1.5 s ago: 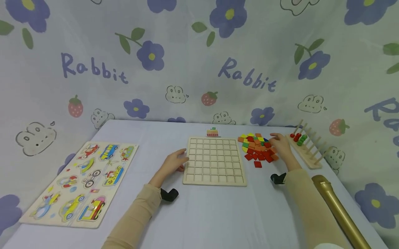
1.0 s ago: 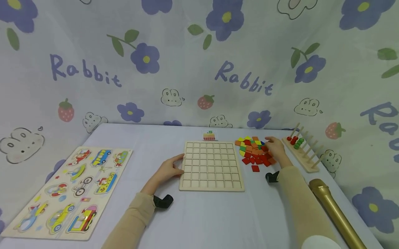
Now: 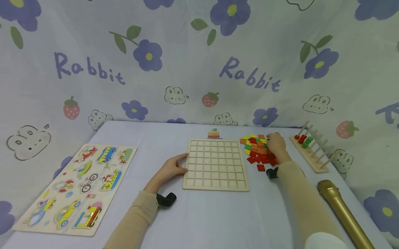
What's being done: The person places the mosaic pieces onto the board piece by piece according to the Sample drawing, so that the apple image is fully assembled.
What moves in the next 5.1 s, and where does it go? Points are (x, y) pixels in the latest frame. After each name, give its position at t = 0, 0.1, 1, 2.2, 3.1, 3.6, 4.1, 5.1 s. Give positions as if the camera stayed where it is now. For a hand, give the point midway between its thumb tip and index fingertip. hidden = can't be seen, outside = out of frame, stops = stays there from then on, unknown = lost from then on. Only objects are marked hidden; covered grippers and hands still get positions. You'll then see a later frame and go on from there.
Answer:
blue half-circle mosaic piece: (267, 138) (261, 136) (208, 146) (206, 148) stops
right hand: (266, 139) (261, 137) (205, 144) (206, 143) (245, 138) (242, 140) (267, 140) (272, 149)

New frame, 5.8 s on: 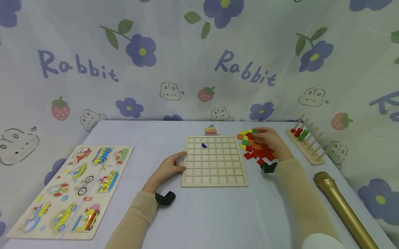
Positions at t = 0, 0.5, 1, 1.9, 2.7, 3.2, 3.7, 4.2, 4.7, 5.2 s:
green quarter-circle mosaic piece: (255, 131) (218, 134) (212, 139) stops
green square mosaic piece: (245, 142) (245, 142) (245, 142) hidden (244, 143) (245, 144) (238, 136) (221, 139) stops
right hand: (250, 132) (216, 133) (210, 137) (220, 134) (243, 143) (242, 145) (236, 135) (219, 138) (217, 139) (231, 132)

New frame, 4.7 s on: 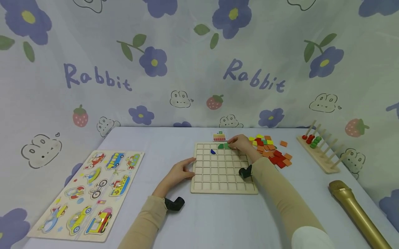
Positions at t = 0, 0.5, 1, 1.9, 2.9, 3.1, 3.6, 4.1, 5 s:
green quarter-circle mosaic piece: hidden hidden hidden hidden (249, 142) (239, 146) (228, 150) stops
right hand: (225, 145) (239, 138) (272, 143) (272, 149) (244, 139) (237, 144) (227, 150) (228, 149) (241, 141)

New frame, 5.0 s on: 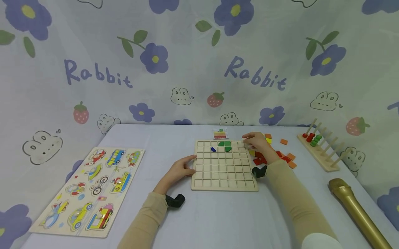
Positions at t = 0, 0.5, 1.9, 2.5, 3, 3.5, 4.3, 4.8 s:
green square mosaic piece: hidden (262, 138) (229, 141) (221, 148) stops
right hand: (241, 139) (261, 139) (228, 140) (219, 148) (226, 143) (249, 137) (242, 140) (246, 142)

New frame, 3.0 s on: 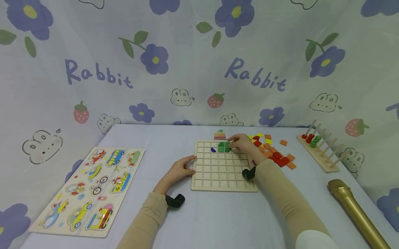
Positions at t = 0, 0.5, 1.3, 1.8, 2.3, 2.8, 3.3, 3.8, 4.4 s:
yellow mosaic piece: (251, 137) (251, 137) (248, 137) (250, 141) (235, 138) (204, 150) (200, 155) stops
right hand: (226, 143) (249, 138) (242, 140) (246, 142) (230, 137) (201, 149) (197, 154) (205, 149) (248, 139)

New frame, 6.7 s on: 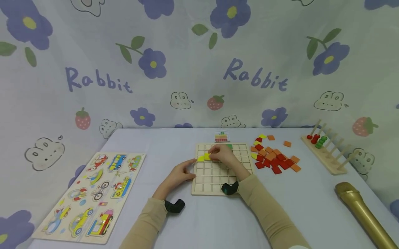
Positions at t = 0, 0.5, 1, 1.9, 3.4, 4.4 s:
yellow mosaic piece: (254, 156) (254, 156) (254, 156) (254, 154) (217, 155) (215, 157)
right hand: (205, 156) (206, 157) (218, 146) (251, 155) (215, 153) (210, 151)

